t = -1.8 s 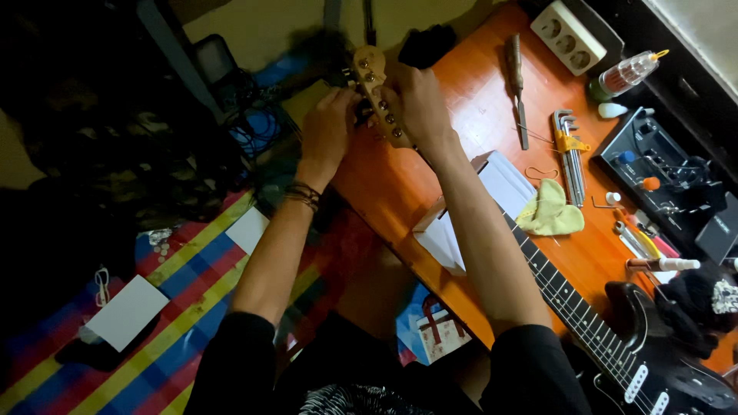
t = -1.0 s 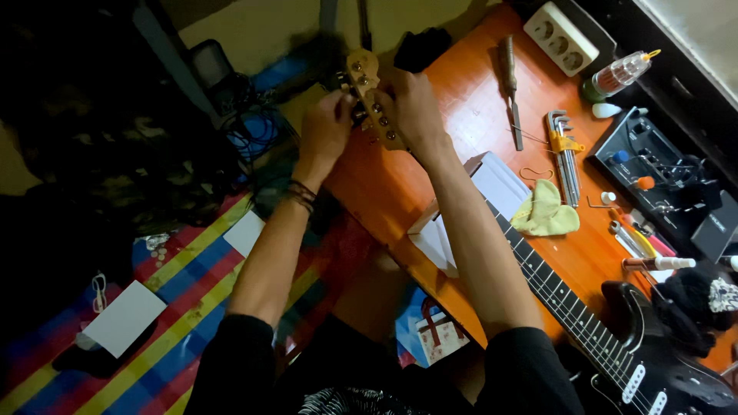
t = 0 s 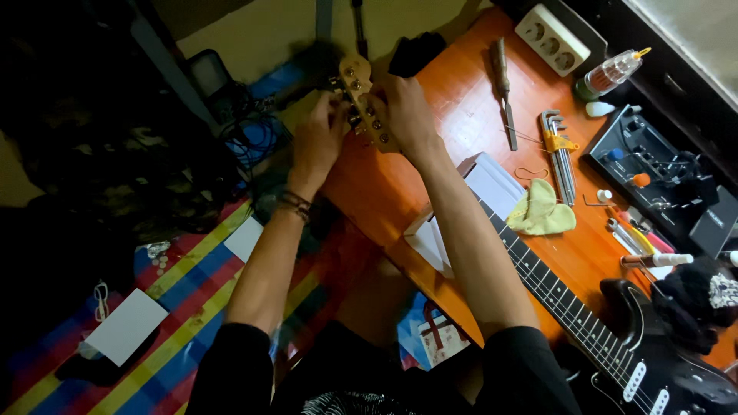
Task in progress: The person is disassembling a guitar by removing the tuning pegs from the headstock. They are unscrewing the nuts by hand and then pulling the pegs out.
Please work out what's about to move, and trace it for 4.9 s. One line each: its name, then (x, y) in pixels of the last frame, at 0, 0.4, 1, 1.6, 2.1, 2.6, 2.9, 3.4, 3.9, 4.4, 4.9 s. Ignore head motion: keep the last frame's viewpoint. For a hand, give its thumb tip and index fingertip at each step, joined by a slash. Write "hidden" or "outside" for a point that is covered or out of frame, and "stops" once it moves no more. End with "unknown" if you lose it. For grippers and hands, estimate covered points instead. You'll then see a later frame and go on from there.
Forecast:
left hand: (341, 103)/(341, 110) (340, 100)/(333, 123) (342, 101)/(341, 115) (341, 95)/(342, 116) (344, 104)/(345, 112) (348, 108)/(343, 112) (344, 100)/(342, 104) (345, 108)/(341, 100) (342, 102)/(340, 113) (346, 104)/(342, 109) (338, 103)/(326, 124)

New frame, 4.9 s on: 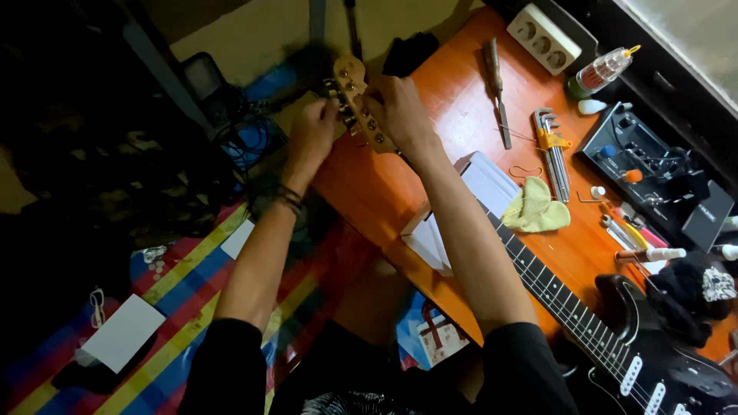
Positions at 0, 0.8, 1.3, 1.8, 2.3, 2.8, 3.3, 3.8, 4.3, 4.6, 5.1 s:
left hand: (333, 105)/(321, 125) (333, 101)/(331, 126) (339, 113)/(336, 102) (342, 112)/(336, 94) (333, 101)/(340, 120) (339, 113)/(336, 96) (337, 110)/(322, 125) (342, 108)/(338, 106) (336, 106)/(334, 109) (342, 112)/(336, 95) (336, 100)/(335, 110)
right hand: (364, 94)/(383, 104) (359, 98)/(376, 106) (377, 100)/(362, 104) (375, 105)/(368, 102) (375, 102)/(363, 104) (378, 99)/(366, 105) (377, 101)/(369, 106) (374, 101)/(369, 105) (375, 98)/(368, 103) (380, 106)/(364, 99) (376, 100)/(363, 103)

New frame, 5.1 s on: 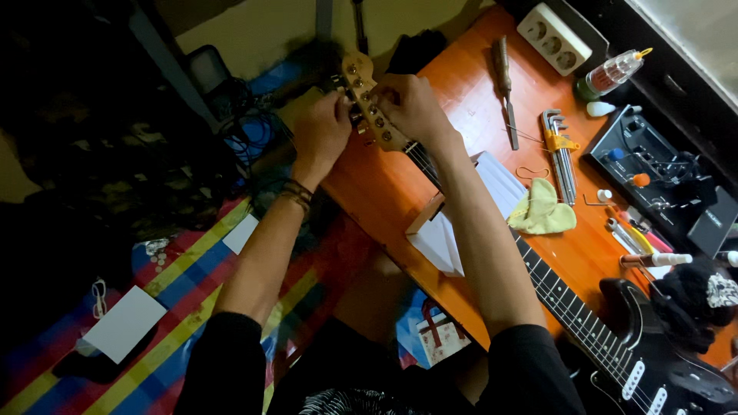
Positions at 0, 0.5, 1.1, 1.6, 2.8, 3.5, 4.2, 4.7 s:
chrome tuning peg: (346, 100) (346, 100) (346, 100) (351, 102) (355, 99) (361, 100) (358, 103) (355, 105)
left hand: (344, 96)/(343, 106) (349, 105)/(349, 100) (347, 98)/(347, 112) (358, 104)/(359, 101) (367, 92)/(358, 98) (366, 93)/(360, 98) (360, 94)/(347, 108) (358, 107)/(359, 100)

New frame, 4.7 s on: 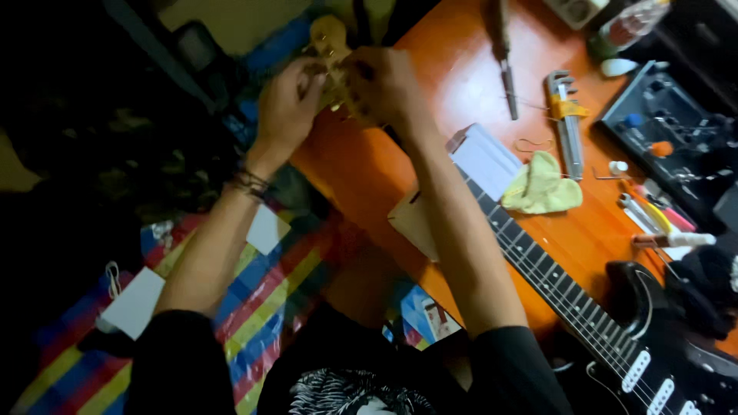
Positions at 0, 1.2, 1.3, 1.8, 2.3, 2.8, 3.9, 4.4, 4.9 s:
left hand: (324, 79)/(327, 70) (345, 59)/(330, 76) (334, 65)/(332, 69) (334, 64)/(322, 74) (322, 74)/(309, 73) (326, 81)/(314, 86) (291, 45)/(279, 64) (313, 64)/(312, 72) (317, 69)/(313, 64)
right hand: (356, 72)/(346, 71) (363, 78)/(366, 82) (356, 75)/(357, 81) (356, 74)/(372, 80) (333, 76)/(335, 77) (340, 79)/(341, 86) (335, 78)/(335, 77) (343, 78)/(341, 80) (327, 65)/(325, 67)

